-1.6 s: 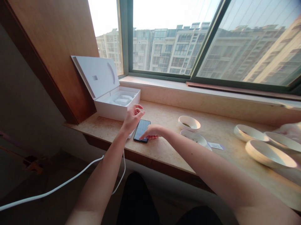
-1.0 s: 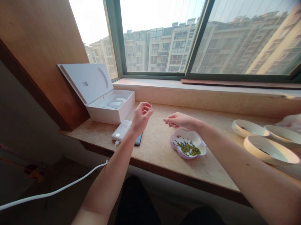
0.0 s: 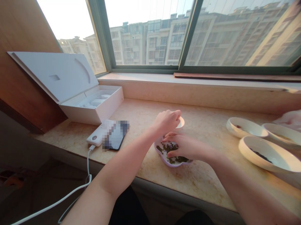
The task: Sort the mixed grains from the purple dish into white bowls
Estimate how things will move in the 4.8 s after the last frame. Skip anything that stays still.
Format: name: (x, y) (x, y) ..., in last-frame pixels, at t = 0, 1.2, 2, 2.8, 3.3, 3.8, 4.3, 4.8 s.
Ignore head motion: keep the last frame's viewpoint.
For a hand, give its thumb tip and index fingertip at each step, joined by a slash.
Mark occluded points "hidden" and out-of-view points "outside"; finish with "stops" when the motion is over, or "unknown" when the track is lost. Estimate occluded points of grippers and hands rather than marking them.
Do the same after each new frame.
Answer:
pinch of green mung beans: hidden hidden hidden (170, 130) (181, 122) (184, 121) (184, 118) (177, 120)
left hand: (175, 119)/(176, 122) (168, 124)/(167, 125) (170, 126)/(170, 128) (165, 120)/(162, 121) (165, 121)/(163, 123) (175, 130)/(171, 133) (176, 148)/(177, 145) (175, 157)/(175, 154)
right hand: (168, 155)/(162, 145) (167, 144)/(167, 147) (162, 149)/(165, 152) (167, 137)/(169, 134) (182, 126)/(182, 121) (185, 126)/(185, 120) (186, 118)/(187, 116) (178, 122)/(174, 122)

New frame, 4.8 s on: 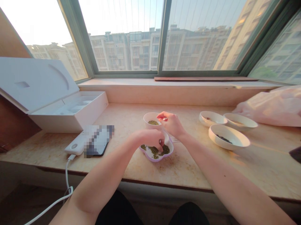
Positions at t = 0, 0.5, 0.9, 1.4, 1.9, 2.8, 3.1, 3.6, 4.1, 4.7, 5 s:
pinch of green mung beans: hidden hidden hidden hidden (162, 140) (152, 103) (154, 105) (159, 113) (156, 114) hidden hidden
left hand: (160, 153)/(159, 150) (160, 150)/(158, 150) (158, 154)/(158, 152) (164, 150)/(162, 150) (163, 145)/(161, 146) (155, 102)/(151, 108) (159, 105)/(154, 110) (162, 115)/(155, 119) (159, 114)/(158, 116) (150, 119)/(150, 124) (151, 122)/(151, 125)
right hand: (159, 120)/(156, 120) (161, 120)/(156, 121) (159, 121)/(154, 121) (158, 122)/(154, 122) (158, 121)/(155, 121) (155, 125)/(151, 126) (148, 142)/(145, 140) (147, 151)/(143, 147) (150, 143)/(148, 147) (152, 142)/(150, 145) (148, 138)/(150, 135)

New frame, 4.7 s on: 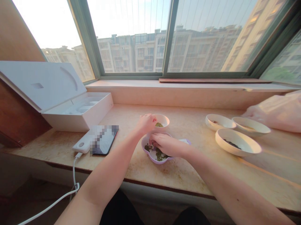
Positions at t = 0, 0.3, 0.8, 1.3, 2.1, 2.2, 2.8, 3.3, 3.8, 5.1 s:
pinch of green mung beans: hidden (154, 135) (165, 118) (167, 117) (159, 117) hidden hidden hidden hidden hidden
left hand: (154, 120)/(154, 126) (155, 123)/(155, 127) (156, 120)/(156, 124) (161, 128)/(159, 132) (160, 158)/(161, 151) (161, 156)/(161, 152) (161, 151)/(162, 151) (171, 135)/(167, 135) (165, 116)/(161, 116) (153, 119)/(155, 121)
right hand: (156, 143)/(153, 147) (152, 139)/(154, 137) (165, 122)/(169, 116) (169, 121)/(173, 114) (161, 119)/(157, 119) (162, 119)/(158, 119) (163, 119)/(161, 120) (163, 123)/(161, 121) (159, 124)/(158, 127) (158, 154)/(153, 152)

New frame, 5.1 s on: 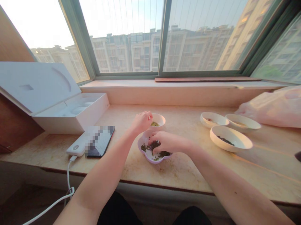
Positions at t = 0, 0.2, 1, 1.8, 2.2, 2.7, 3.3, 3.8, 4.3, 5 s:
left hand: (150, 119)/(152, 121) (151, 119)/(153, 121) (151, 120)/(153, 122) (149, 120)/(151, 123) (153, 125)/(154, 128) (161, 147)/(161, 145) (162, 158)/(161, 150) (159, 150)/(158, 151) (166, 147)/(164, 146) (161, 119)/(155, 119)
right hand: (155, 153)/(150, 151) (154, 150)/(152, 152) (149, 139)/(152, 143) (161, 120)/(161, 123) (160, 119)/(162, 121) (158, 116)/(161, 117) (164, 119)/(160, 119) (164, 119)/(161, 119) (165, 119)/(160, 119) (149, 138)/(147, 137)

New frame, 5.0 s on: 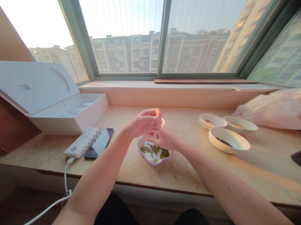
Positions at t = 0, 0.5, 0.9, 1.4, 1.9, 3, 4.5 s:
left hand: (161, 121)/(154, 120) (162, 116)/(156, 117) (149, 119)/(151, 120) (150, 120)/(152, 121) (150, 120)/(152, 121) (152, 123)/(153, 126) (157, 154)/(160, 153)
right hand: (148, 140)/(146, 138) (146, 155)/(143, 147) (146, 155)/(144, 149) (147, 152)/(146, 154) (145, 147)/(148, 149) (162, 126)/(164, 125) (156, 121)/(154, 118)

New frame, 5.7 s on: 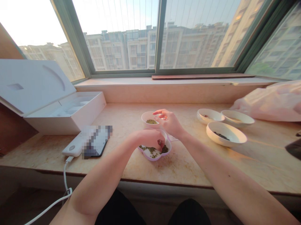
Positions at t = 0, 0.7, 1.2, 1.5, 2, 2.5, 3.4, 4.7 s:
pinch of green mung beans: (160, 147) (158, 116) (148, 111) (151, 111) (155, 112) (150, 116) hidden hidden
left hand: (159, 151)/(160, 150) (159, 121)/(154, 122) (151, 112)/(144, 114) (155, 111)/(145, 118) (157, 110)/(149, 118) (150, 117)/(152, 119) (149, 117)/(150, 116) (157, 151)/(163, 141)
right hand: (154, 117)/(152, 116) (151, 127)/(152, 131) (144, 151)/(141, 144) (145, 153)/(140, 145) (147, 147)/(145, 148) (149, 146)/(149, 149) (149, 120)/(154, 127) (155, 113)/(157, 115)

